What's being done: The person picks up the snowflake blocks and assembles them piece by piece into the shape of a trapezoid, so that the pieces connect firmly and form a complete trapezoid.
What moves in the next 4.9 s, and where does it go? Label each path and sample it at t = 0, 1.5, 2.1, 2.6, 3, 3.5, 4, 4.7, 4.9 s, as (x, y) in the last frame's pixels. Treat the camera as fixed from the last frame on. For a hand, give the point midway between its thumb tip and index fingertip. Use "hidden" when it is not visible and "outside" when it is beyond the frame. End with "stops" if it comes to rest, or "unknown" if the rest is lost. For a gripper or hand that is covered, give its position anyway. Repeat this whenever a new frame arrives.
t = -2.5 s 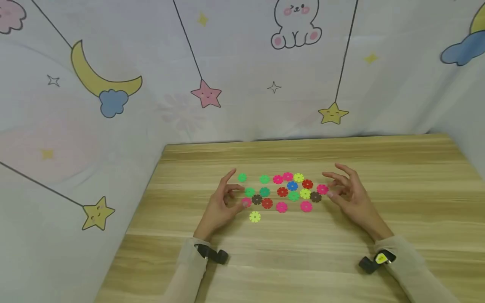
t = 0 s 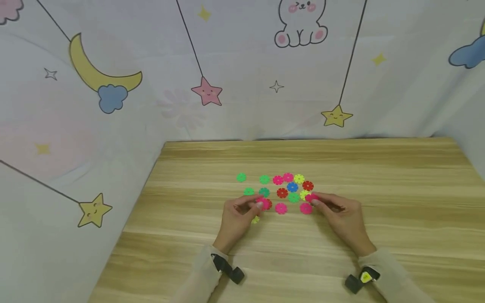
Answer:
pink snowflake block: (262, 204) (284, 212) (285, 212) (281, 207) (282, 207) (282, 208) (284, 209) stops
pink snowflake block: (311, 198) (295, 213) (298, 213) (290, 205) (291, 206) (291, 207) (293, 209) stops
brown snowflake block: (316, 200) (316, 200) (316, 200) (316, 200) (315, 201) (311, 201) (306, 208) stops
left hand: (259, 200) (280, 209) (279, 208) (276, 202) (277, 202) (277, 202) (280, 205) (281, 207) (282, 209)
right hand: (307, 199) (291, 216) (291, 212) (312, 196) (307, 199) (304, 201) (300, 209) stops

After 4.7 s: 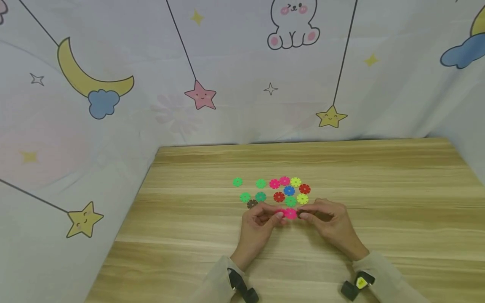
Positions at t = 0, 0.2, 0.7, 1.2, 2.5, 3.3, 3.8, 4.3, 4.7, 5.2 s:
pink snowflake block: (282, 214) (283, 215) (284, 216) (282, 230) (277, 226) (277, 227) (279, 228) stops
pink snowflake block: (291, 214) (291, 215) (292, 216) (288, 224) (282, 218) (282, 218) (284, 219) (285, 221) stops
brown snowflake block: (302, 213) (300, 213) (301, 212) (291, 214) (283, 207) (283, 208) (286, 210) (289, 212) stops
red snowflake block: (304, 189) (304, 189) (304, 189) (304, 189) (303, 191) (307, 190) (304, 189) (295, 200) (293, 203) (291, 204)
right hand: (294, 212) (294, 212) (294, 211) (287, 211) (300, 190) (299, 189) (296, 188) (289, 197) (288, 201) (286, 204)

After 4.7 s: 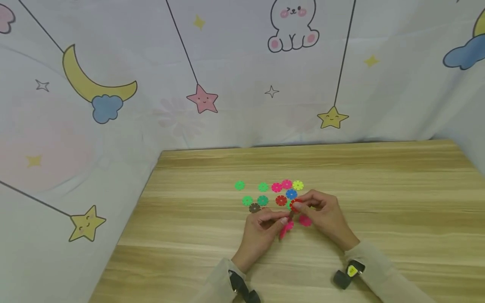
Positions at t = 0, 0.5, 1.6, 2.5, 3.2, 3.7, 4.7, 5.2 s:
pink snowflake block: (283, 233) (282, 234) (276, 243) stops
pink snowflake block: (289, 226) (288, 225) (280, 234) (279, 232) (278, 231) (279, 231) (278, 238) (278, 236)
brown snowflake block: (291, 216) (290, 216) (283, 224) (281, 222) (280, 221) (281, 222) (281, 229) (280, 226)
red snowflake block: (296, 205) (293, 207) (286, 215) stops
yellow snowflake block: (298, 185) (298, 185) (298, 185) (298, 184) (303, 193) (296, 205) (290, 215) (289, 211)
left hand: (283, 216) (283, 216) (280, 208) (280, 207) (277, 206) (278, 207) (279, 215) (276, 211)
right hand: (290, 203) (289, 207) (290, 206) (292, 183) (294, 190) (291, 202) (291, 216) (286, 210)

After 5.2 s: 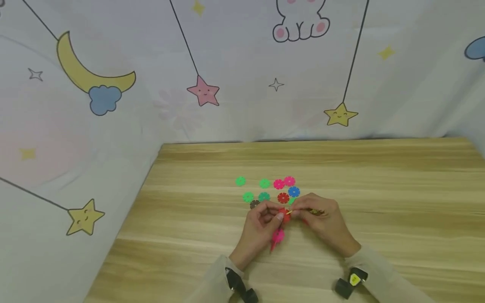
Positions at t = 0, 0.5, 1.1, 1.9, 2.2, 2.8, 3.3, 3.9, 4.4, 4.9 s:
pink snowflake block: (274, 244) (269, 238) (269, 241) (268, 242) (268, 243) (269, 246) (270, 248) (274, 262) (283, 269) (283, 268)
pink snowflake block: (278, 237) (273, 232) (274, 233) (273, 234) (275, 234) (276, 233) (274, 239) (273, 251) (281, 258) (282, 256)
brown snowflake block: (281, 226) hidden hidden hidden hidden hidden (279, 231) (275, 241) (280, 248) (280, 246)
red snowflake block: (284, 215) (282, 214) (282, 215) (282, 215) (283, 216) (283, 217) (283, 223) (279, 231) (280, 236) (281, 236)
yellow snowflake block: (290, 211) (289, 211) (290, 213) (290, 212) (292, 214) (291, 214) (290, 214) (285, 219) (285, 226) (286, 225)
yellow snowflake block: (311, 208) (311, 208) (313, 206) (310, 204) (307, 208) (301, 210) (296, 208) (290, 216) stops
right hand: (287, 210) (308, 196) (307, 199) (302, 203) (299, 206) (294, 209) (291, 205) (285, 214) (300, 208) (301, 213)

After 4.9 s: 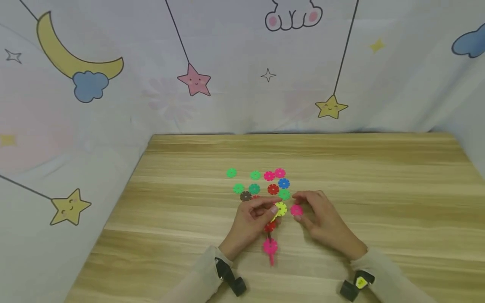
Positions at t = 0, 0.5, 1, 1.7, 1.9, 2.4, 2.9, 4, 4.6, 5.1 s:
pink snowflake block: (271, 258) (273, 257) (268, 258) (265, 262) (265, 262) (258, 256) (250, 255) (249, 259) stops
pink snowflake block: (271, 247) (272, 246) (268, 248) (266, 251) (267, 252) (259, 245) (253, 245) (251, 248) stops
yellow snowflake block: (280, 209) (282, 209) (286, 214) (287, 218) (286, 218) (280, 214) (274, 212) (271, 214) stops
pink snowflake block: (297, 210) (300, 209) (298, 205) (295, 213) (294, 213) (290, 211) (286, 210) (282, 213) stops
green snowflake block: (284, 194) (284, 194) (284, 194) (284, 194) (284, 194) (284, 194) (284, 194) (284, 194) (289, 198) (289, 206)
left hand: (275, 204) (276, 203) (280, 209) (279, 214) (279, 214) (279, 208) (279, 207) (277, 207) stops
right hand: (290, 205) (292, 203) (293, 206) (289, 211) (289, 212) (285, 211) (283, 210) (280, 190) (281, 196) (283, 204)

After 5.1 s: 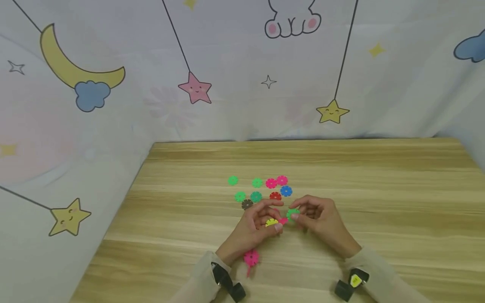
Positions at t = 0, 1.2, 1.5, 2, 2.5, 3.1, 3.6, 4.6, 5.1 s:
pink snowflake block: (249, 269) (260, 275) (260, 273) (247, 267) (248, 266) (266, 278) (274, 282) (264, 282) (252, 275)
pink snowflake block: (252, 258) (260, 263) (259, 260) (249, 255) (249, 254) (265, 266) (270, 270) (262, 270) (252, 263)
brown snowflake block: hidden (258, 251) (257, 248) (250, 244) (251, 243) (262, 254) (267, 257) (260, 258) (252, 251)
pink snowflake block: (283, 221) (277, 218) (275, 216) (275, 216) (274, 214) (276, 219) (277, 218) (274, 219) (272, 217)
green snowflake block: (292, 214) (283, 208) (281, 206) (280, 206) (278, 204) (280, 209) (279, 208) (277, 210) (274, 208)
blue snowflake block: (286, 191) (286, 191) (287, 190) (291, 200) (291, 204) (288, 207) (286, 203) (286, 205) (284, 206)
pink snowflake block: (283, 180) (283, 180) (283, 180) (283, 180) (283, 180) (283, 180) (283, 180) (284, 183) (306, 193)
left hand: (278, 213) (273, 206) (272, 204) (271, 203) (270, 201) (274, 209) (274, 208) (272, 208) (271, 205)
right hand: (285, 211) (283, 190) (280, 185) (287, 191) (287, 201) (287, 206) (285, 204) (274, 177) (295, 192)

